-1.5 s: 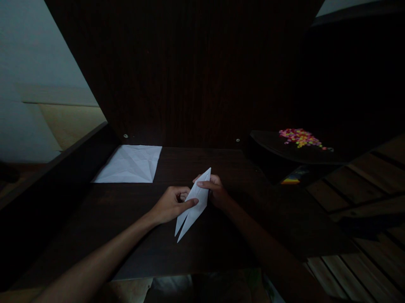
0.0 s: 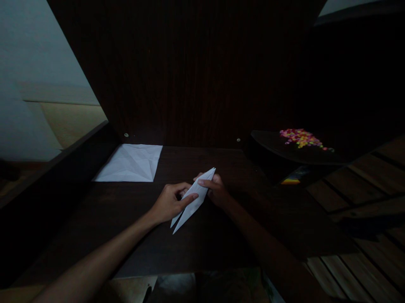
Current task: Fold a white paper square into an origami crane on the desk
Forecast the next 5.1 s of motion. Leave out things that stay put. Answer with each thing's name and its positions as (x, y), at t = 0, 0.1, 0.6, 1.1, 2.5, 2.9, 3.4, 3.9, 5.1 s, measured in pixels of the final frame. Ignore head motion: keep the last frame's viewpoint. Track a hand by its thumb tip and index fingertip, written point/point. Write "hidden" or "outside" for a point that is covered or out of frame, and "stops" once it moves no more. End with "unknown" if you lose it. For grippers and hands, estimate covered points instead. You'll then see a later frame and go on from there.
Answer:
partly folded white paper crane: (195, 199) (194, 199) (200, 190) (201, 187) (197, 168) (197, 168) (198, 173) (194, 193) (188, 186)
left hand: (197, 195)/(196, 196) (198, 196)/(196, 197) (197, 194)/(196, 200) (194, 191)/(193, 194) (183, 181)/(187, 174) (186, 183)/(191, 177) (186, 180)/(187, 178) (192, 186)/(190, 187) (191, 184)/(193, 181)
right hand: (199, 182)/(197, 180) (199, 182)/(197, 182) (206, 173)/(206, 174) (208, 172)/(210, 172) (197, 175)/(198, 171) (198, 174)/(200, 168) (203, 170)/(204, 167) (194, 180)/(192, 178) (198, 180)/(195, 180)

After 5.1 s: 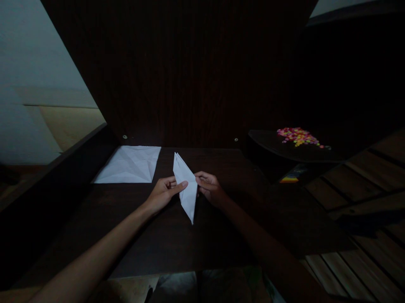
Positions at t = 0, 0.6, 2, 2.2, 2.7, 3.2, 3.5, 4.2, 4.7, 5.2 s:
partly folded white paper crane: (186, 186) (187, 187) (189, 188) (188, 188) (190, 193) (186, 185) (180, 179) (187, 185) (189, 180) (190, 184)
left hand: (189, 184)/(192, 181) (189, 185)/(191, 180) (192, 192)/(192, 185) (191, 189)/(192, 184) (193, 193)/(195, 188) (189, 186)/(190, 180) (184, 178)/(183, 177) (186, 184)/(177, 171) (187, 183)/(189, 172) (191, 187)/(193, 174)
right hand: (196, 180)/(193, 180) (195, 181)/(194, 183) (189, 184)/(193, 185) (191, 180)/(194, 186) (194, 178)/(196, 185) (191, 181)/(195, 186) (187, 189)/(191, 195) (193, 181)/(193, 186) (189, 182)/(194, 182) (187, 183)/(190, 175)

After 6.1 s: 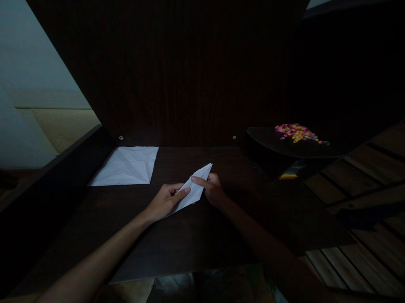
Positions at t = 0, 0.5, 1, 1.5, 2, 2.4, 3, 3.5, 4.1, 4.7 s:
partly folded white paper crane: (193, 188) (193, 188) (196, 186) (198, 184) (198, 186) (199, 186) (198, 187) (195, 194) (193, 205) (183, 191)
left hand: (192, 190)/(194, 197) (191, 189)/(194, 196) (190, 188)/(194, 197) (190, 191)/(193, 200) (189, 198)/(190, 203) (188, 194)/(189, 203) (186, 194)/(179, 207) (191, 201)/(183, 212) (203, 208)/(194, 216) (191, 187)/(193, 196)
right hand: (192, 179)/(193, 181) (193, 175)/(193, 174) (195, 174)/(197, 177) (198, 171)/(199, 173) (198, 171)/(201, 172) (199, 171)/(201, 172) (197, 172)/(200, 174) (191, 182)/(194, 184) (187, 180)/(189, 184) (188, 181)/(189, 187)

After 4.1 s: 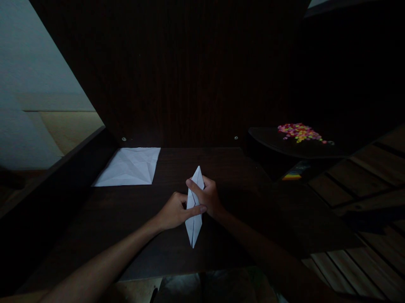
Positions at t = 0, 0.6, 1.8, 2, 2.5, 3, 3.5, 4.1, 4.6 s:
partly folded white paper crane: (195, 205) (184, 192) (187, 182) (188, 183) (189, 183) (190, 187) (191, 186) (190, 187) (187, 184)
left hand: (204, 209)/(196, 217) (192, 188)/(194, 197) (186, 181)/(186, 182) (186, 181)/(186, 179) (184, 181)/(183, 168) (186, 184)/(186, 181) (185, 183)/(183, 171) (186, 184)/(186, 175) (185, 182)/(179, 176)
right hand: (189, 180)/(190, 184) (190, 182)/(191, 188) (190, 180)/(192, 179) (190, 180)/(192, 173) (191, 180)/(192, 172) (194, 184)/(192, 182) (194, 179)/(194, 173) stops

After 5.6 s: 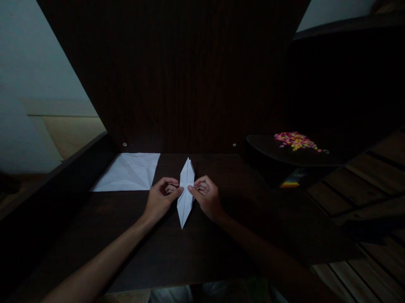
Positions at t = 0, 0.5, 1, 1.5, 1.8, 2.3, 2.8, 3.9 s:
left hand: (184, 189)/(177, 185) (184, 190)/(178, 184) (182, 188)/(182, 186) (185, 190)/(182, 185) (185, 189)/(186, 188) (189, 197)/(192, 189) (183, 188)/(180, 179) (184, 188)/(184, 183)

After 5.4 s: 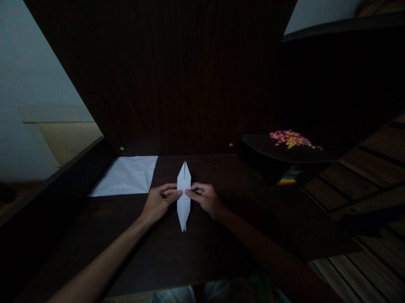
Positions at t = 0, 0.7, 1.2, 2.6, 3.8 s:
partly folded white paper crane: (184, 195) (186, 196) (187, 197) (186, 200) (186, 206)
left hand: (184, 193)/(183, 187) (186, 196)/(183, 189) (184, 194)/(179, 192) (185, 193)/(183, 193) (185, 191)/(182, 199)
right hand: (185, 193)/(188, 194) (186, 192)/(191, 192) (187, 190)/(193, 186) (186, 189)/(188, 191) (188, 188)/(190, 194)

